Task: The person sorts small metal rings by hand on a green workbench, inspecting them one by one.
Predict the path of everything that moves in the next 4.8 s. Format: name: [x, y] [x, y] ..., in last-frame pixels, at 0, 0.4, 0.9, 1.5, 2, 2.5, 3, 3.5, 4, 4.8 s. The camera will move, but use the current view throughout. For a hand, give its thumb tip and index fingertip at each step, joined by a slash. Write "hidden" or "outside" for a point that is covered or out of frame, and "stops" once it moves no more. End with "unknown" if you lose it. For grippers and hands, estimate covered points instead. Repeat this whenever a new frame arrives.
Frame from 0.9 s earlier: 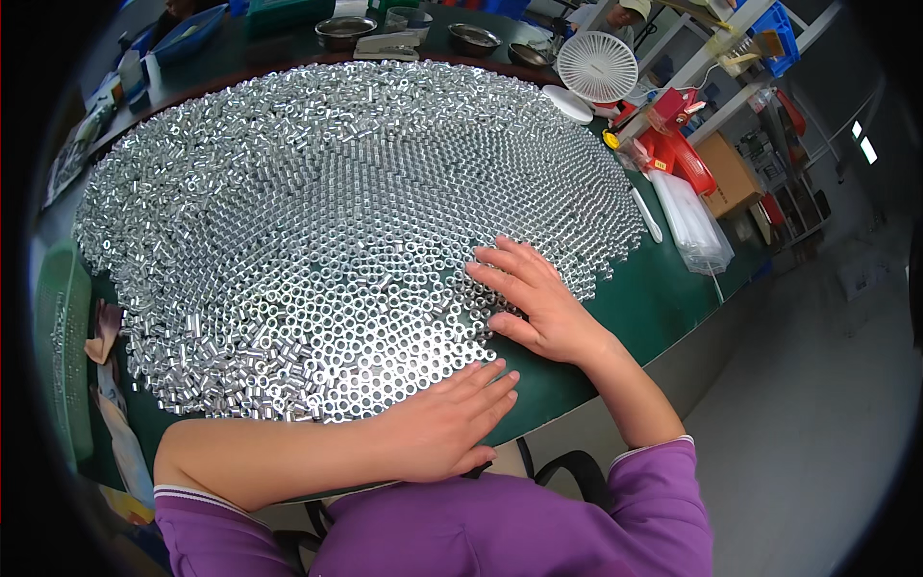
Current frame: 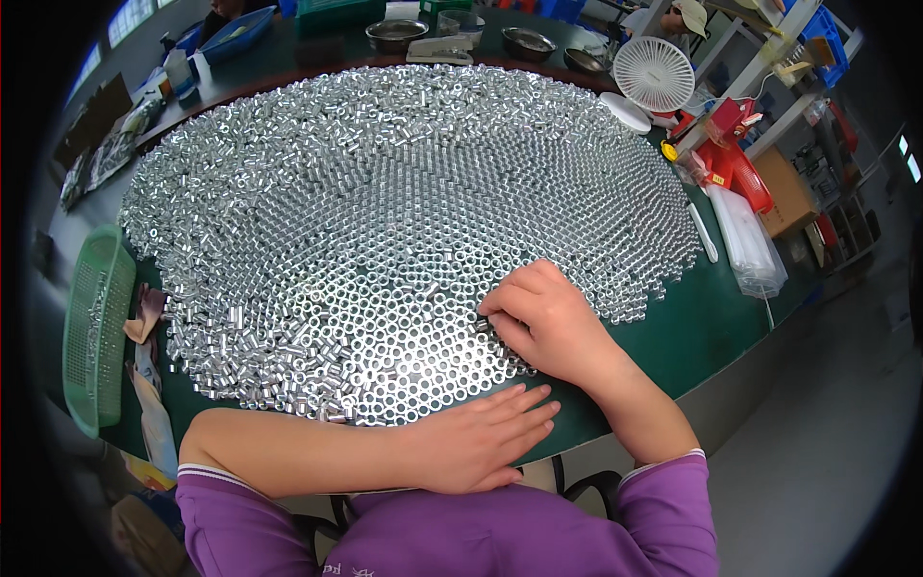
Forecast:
small silver metal ring: [431, 290] [431, 290] [431, 290] [452, 260] [456, 255] [431, 252] [415, 256] [395, 223] [571, 358] hidden
right hand: [495, 323]/[492, 310] [487, 341]/[488, 332] [489, 326]/[481, 314] [463, 258]/[459, 249] [466, 258]/[464, 248] [441, 256]/[440, 247] [425, 256]/[423, 247] [409, 230]/[400, 217] [581, 362]/[576, 347] [466, 254]/[465, 242]

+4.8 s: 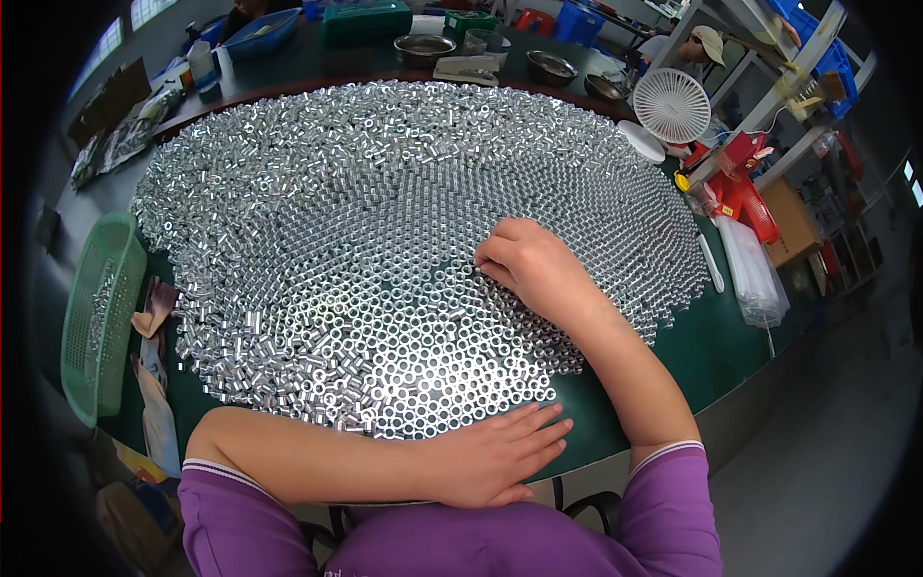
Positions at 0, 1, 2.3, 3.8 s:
right hand: [487, 272]/[487, 260] [458, 298]/[454, 290] [442, 306]/[435, 298] [502, 344]/[497, 334]

